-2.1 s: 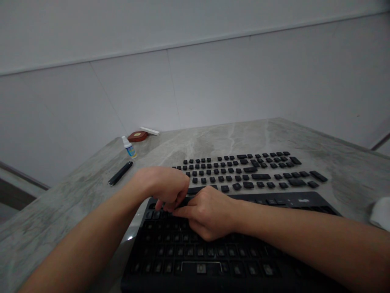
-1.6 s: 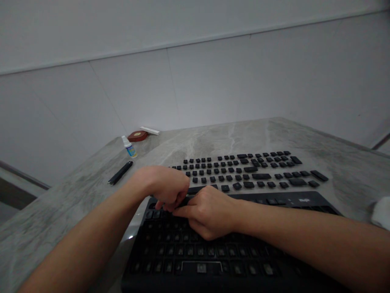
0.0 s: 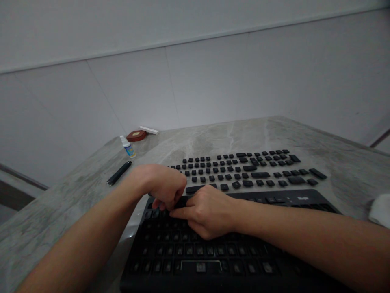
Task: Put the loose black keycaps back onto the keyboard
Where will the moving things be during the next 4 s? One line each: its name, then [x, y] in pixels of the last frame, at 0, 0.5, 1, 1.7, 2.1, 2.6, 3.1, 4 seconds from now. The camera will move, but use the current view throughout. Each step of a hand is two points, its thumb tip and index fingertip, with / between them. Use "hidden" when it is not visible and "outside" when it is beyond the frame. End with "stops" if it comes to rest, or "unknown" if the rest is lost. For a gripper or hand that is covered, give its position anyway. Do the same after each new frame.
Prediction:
small black keycap: [185, 160] [185, 160] [185, 160] [185, 160] [185, 160] [182, 161] [180, 161] [187, 195]
left hand: [167, 206]/[164, 212] [168, 208]/[163, 211] [171, 209]/[168, 212] [171, 154]/[183, 153] [172, 161]/[185, 164] [184, 164]/[181, 162] [182, 161]/[178, 160] [173, 209]/[178, 211]
right hand: [190, 220]/[172, 217] [187, 222]/[172, 218] [181, 235]/[177, 225] [186, 224]/[196, 229] [185, 222]/[195, 228] [188, 204]/[199, 216] [187, 205]/[200, 216] [191, 201]/[196, 209]

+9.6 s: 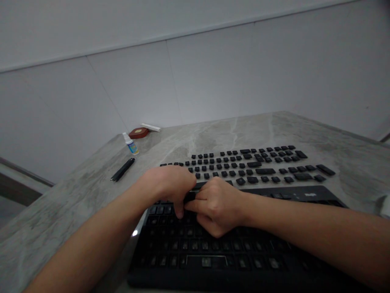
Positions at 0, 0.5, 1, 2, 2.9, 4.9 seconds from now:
right hand: [200, 214]/[191, 213] [200, 214]/[189, 211] [192, 211]/[191, 211] [188, 210]/[196, 212] [187, 209]/[197, 212] [195, 203]/[206, 210]

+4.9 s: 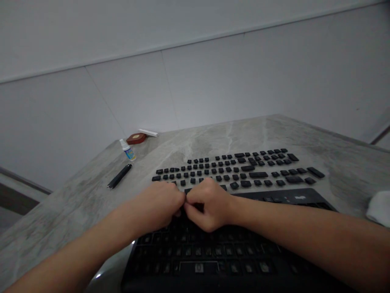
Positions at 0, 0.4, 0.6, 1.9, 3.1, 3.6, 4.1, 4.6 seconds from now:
small black keycap: [190, 161] [190, 161] [190, 161] [190, 161] [185, 213] stops
right hand: [188, 209]/[199, 216] [194, 166]/[194, 170] [194, 154]/[190, 155] [182, 154]/[183, 155] [186, 218]/[190, 222] [188, 219]/[189, 224] [190, 219]/[187, 221] [192, 218]/[189, 222]

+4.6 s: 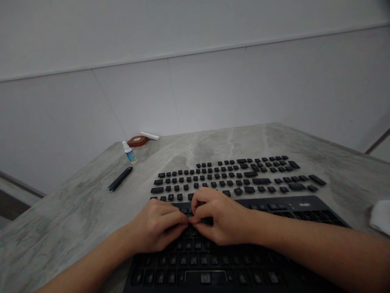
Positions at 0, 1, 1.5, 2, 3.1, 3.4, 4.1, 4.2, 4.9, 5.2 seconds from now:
small black keycap: [198, 165] [198, 165] [198, 165] [198, 165] [198, 165] [198, 165] [192, 161] [189, 167] [198, 216] [199, 216]
left hand: [185, 224]/[187, 227] [184, 226]/[193, 229] [185, 227]/[189, 237] [179, 222]/[178, 233] [187, 223]/[188, 234] [186, 224]/[186, 236] [185, 224]/[189, 235] [185, 225]/[189, 234] [185, 226]/[199, 221] [185, 225]/[199, 221]
right hand: [197, 224]/[194, 228] [201, 232]/[200, 236] [199, 233]/[205, 236] [202, 226]/[201, 228] [210, 173]/[206, 174] [203, 162]/[201, 162] [192, 162]/[194, 162] [194, 170]/[192, 171] [201, 226]/[201, 225] [202, 225]/[204, 227]

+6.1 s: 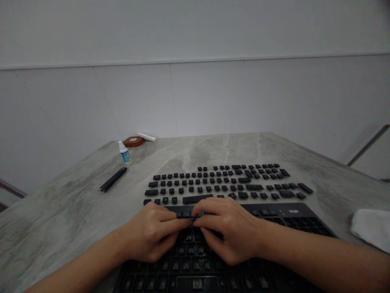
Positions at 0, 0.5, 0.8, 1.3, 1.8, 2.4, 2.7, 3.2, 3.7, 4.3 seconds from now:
left hand: [178, 230]/[192, 226] [176, 232]/[194, 231] [179, 228]/[196, 230] [179, 229]/[196, 232] [179, 231]/[196, 234] [176, 225]/[183, 232] [177, 225]/[187, 230] [178, 229]/[195, 226] stops
right hand: [204, 231]/[196, 231] [207, 235]/[197, 237] [204, 238]/[203, 241] [202, 238]/[204, 240] [201, 240]/[205, 242] [209, 227]/[197, 225] [209, 231]/[194, 226] [209, 225]/[194, 221] [202, 160]/[200, 161] [198, 168]/[202, 167]

